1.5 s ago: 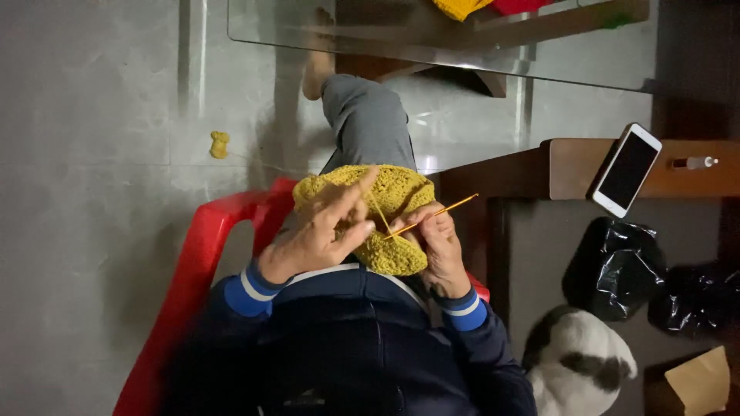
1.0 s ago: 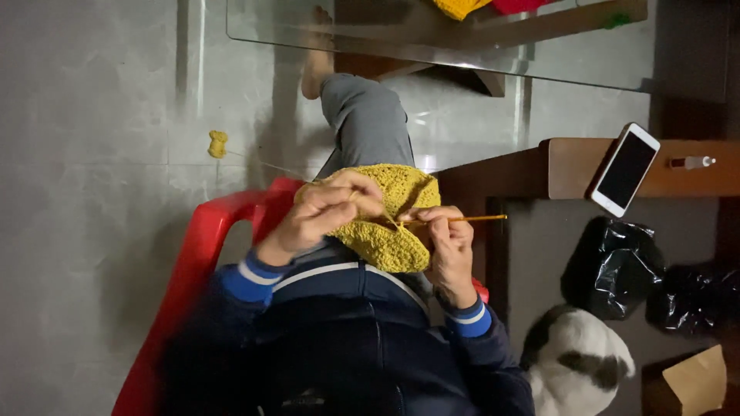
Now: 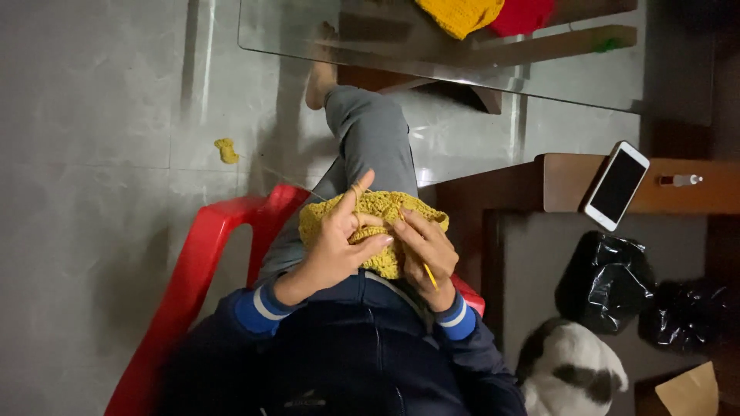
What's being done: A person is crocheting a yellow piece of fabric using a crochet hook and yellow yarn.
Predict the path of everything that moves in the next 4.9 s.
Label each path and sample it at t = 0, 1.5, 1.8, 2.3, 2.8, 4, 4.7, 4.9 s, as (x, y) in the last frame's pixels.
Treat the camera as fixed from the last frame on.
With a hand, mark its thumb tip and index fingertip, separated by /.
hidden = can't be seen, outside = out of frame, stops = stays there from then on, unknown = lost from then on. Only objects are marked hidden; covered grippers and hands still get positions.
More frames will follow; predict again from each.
yellow crocheted fabric piece: (376, 225) (376, 233) (379, 233) (381, 233) (382, 240) (378, 245) stops
orange crochet hook: (419, 254) (444, 225) (446, 245) (450, 268) (442, 241) (465, 251) (460, 262) (462, 256)
left hand: (388, 240)/(368, 174) (385, 245)/(392, 186) (385, 243)/(388, 187) (385, 240)/(386, 194) (398, 245)/(402, 208) (390, 250)/(397, 207) stops
right hand: (403, 232)/(394, 224) (431, 229)/(421, 230) (420, 240)/(412, 236) (424, 260)/(414, 250) (415, 235)/(415, 231) (451, 243)/(433, 239) (439, 255)/(430, 250) (450, 249)/(436, 247)

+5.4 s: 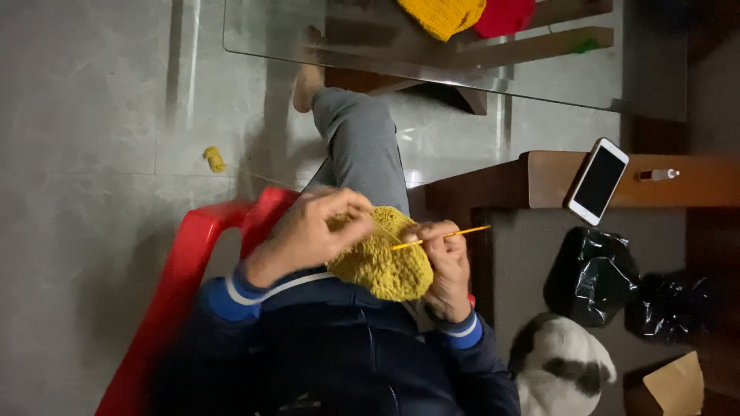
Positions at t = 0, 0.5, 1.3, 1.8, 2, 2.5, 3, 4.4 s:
yellow crocheted fabric piece: (382, 252) (382, 255) (360, 242) (368, 249) stops
orange crochet hook: (439, 237) (448, 237) (405, 243) (436, 260) (438, 266) (436, 282) (437, 278) (433, 233)
left hand: (372, 222)/(373, 211) (392, 273)/(411, 209) (387, 239)/(384, 174) (373, 240)/(378, 183) (371, 243)/(387, 192) (380, 242)/(394, 189) (387, 243)/(390, 196) (394, 234)/(394, 205)
right hand: (431, 236)/(421, 235) (424, 235)/(419, 233) (396, 261)/(395, 233) (426, 263)/(415, 246) (425, 266)/(413, 251) (421, 281)/(408, 259) (424, 273)/(413, 253) (427, 227)/(414, 225)

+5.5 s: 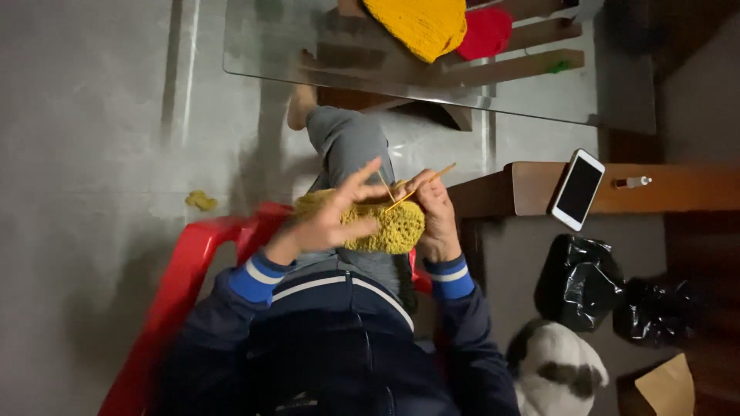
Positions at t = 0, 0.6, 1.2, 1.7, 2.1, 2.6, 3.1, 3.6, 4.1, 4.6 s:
yellow crocheted fabric piece: (372, 222) (377, 229) (374, 234) (372, 219) (374, 229) (374, 236) (378, 241) (376, 230) (372, 240) (384, 247)
orange crochet hook: (421, 186) (439, 219) (437, 221) (401, 257) (428, 265) (435, 228) (431, 222) (408, 238) (452, 236) (443, 222)
left hand: (378, 228)/(382, 165) (385, 222)/(375, 171) (373, 233)/(373, 189) (380, 230)/(374, 183) (376, 226)/(370, 200) (389, 237)/(378, 221) (355, 246)/(377, 233) (387, 234)/(375, 176) (373, 231)/(373, 191) (370, 223)/(373, 219)
right hand: (420, 181)/(410, 187) (434, 213)/(421, 209) (430, 216)/(417, 218) (384, 239)/(385, 239) (416, 261)/(406, 242) (426, 220)/(414, 224) (431, 214)/(419, 219) (392, 230)/(399, 228) (453, 231)/(435, 231) (447, 215)/(431, 220)

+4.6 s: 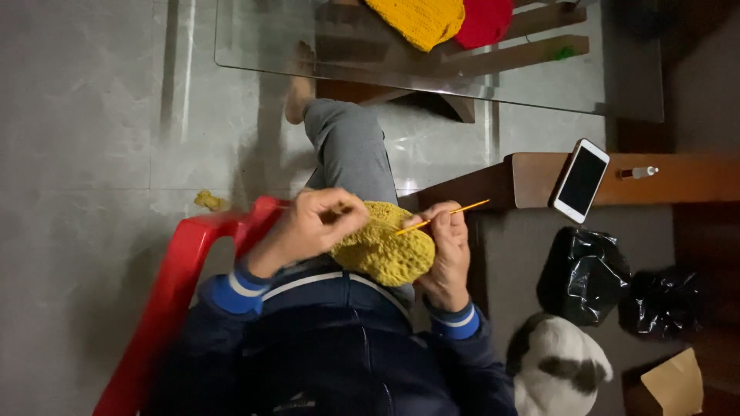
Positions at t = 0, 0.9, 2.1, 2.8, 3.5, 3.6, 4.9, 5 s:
yellow crocheted fabric piece: (382, 243) (364, 237) (363, 256) (369, 254) (366, 259) (366, 261) (368, 248) (377, 254)
orange crochet hook: (442, 216) (400, 241) (420, 267) (429, 262) (439, 246) (439, 239) (427, 218) (425, 208)
left hand: (366, 218)/(369, 214) (383, 235)/(360, 166) (360, 237)/(375, 185) (381, 232)/(377, 172) (365, 235)/(381, 191) (370, 239)/(385, 194) (389, 232)/(384, 176) (381, 239)/(388, 187)
right hand: (445, 209)/(430, 215) (385, 231)/(389, 228) (400, 267)/(396, 251) (412, 259)/(408, 240) (429, 241)/(422, 240) (434, 236)/(427, 238) (418, 213)/(408, 217) (430, 201)/(417, 204)

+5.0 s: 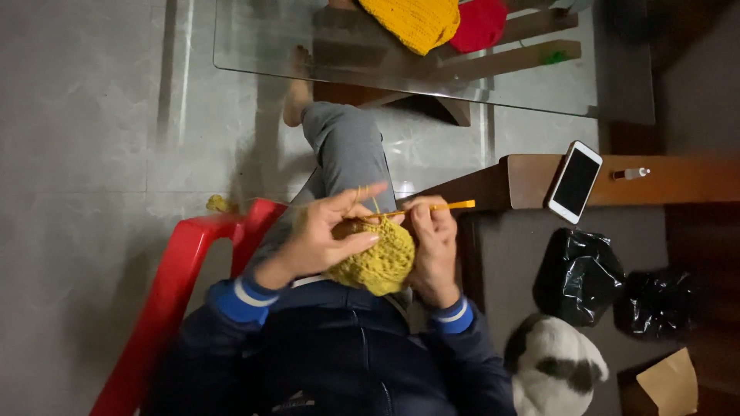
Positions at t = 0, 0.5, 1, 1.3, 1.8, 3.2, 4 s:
yellow crocheted fabric piece: (375, 254) (363, 197) (373, 213) (360, 208) (366, 218) stops
orange crochet hook: (422, 209) (413, 182) (435, 181) (402, 207) (420, 193) (413, 237) (426, 214)
left hand: (379, 240)/(385, 188) (314, 176)/(315, 168) (386, 217)/(378, 154) (378, 206)/(362, 158) (365, 211)/(359, 170) (367, 206)/(361, 176) (381, 226)/(373, 184)
right hand: (426, 202)/(414, 205) (396, 189)/(392, 196) (433, 176)/(423, 179) (392, 210)/(387, 194) (419, 185)/(405, 191) (389, 222)/(386, 208) (415, 205)/(404, 205)

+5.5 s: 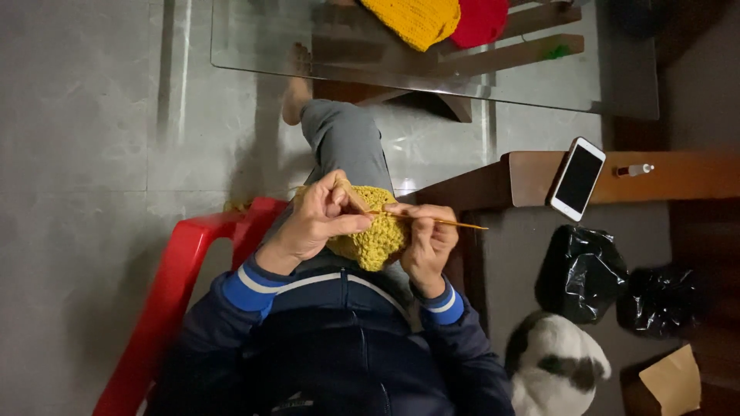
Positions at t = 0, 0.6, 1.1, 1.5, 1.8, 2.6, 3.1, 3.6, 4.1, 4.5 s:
orange crochet hook: (430, 220) (440, 216) (422, 212) (399, 236) (425, 231) (427, 246) (422, 260) (417, 261) (426, 265) (427, 272)
left hand: (374, 223)/(336, 199) (370, 224)/(349, 203) (381, 218)/(366, 174) (373, 215)/(345, 144) (375, 219)/(355, 147) (376, 226)/(369, 153) (355, 221)/(364, 157) (380, 231)/(373, 167) (370, 228)/(363, 162) (356, 230)/(366, 165)
right hand: (425, 215)/(408, 214) (439, 212)/(420, 214) (408, 205)/(399, 203) (380, 224)/(381, 214) (406, 227)/(398, 211) (407, 239)/(402, 224) (402, 252)/(396, 236) (388, 241)/(389, 231) (407, 260)/(405, 240) (411, 269)/(406, 251)

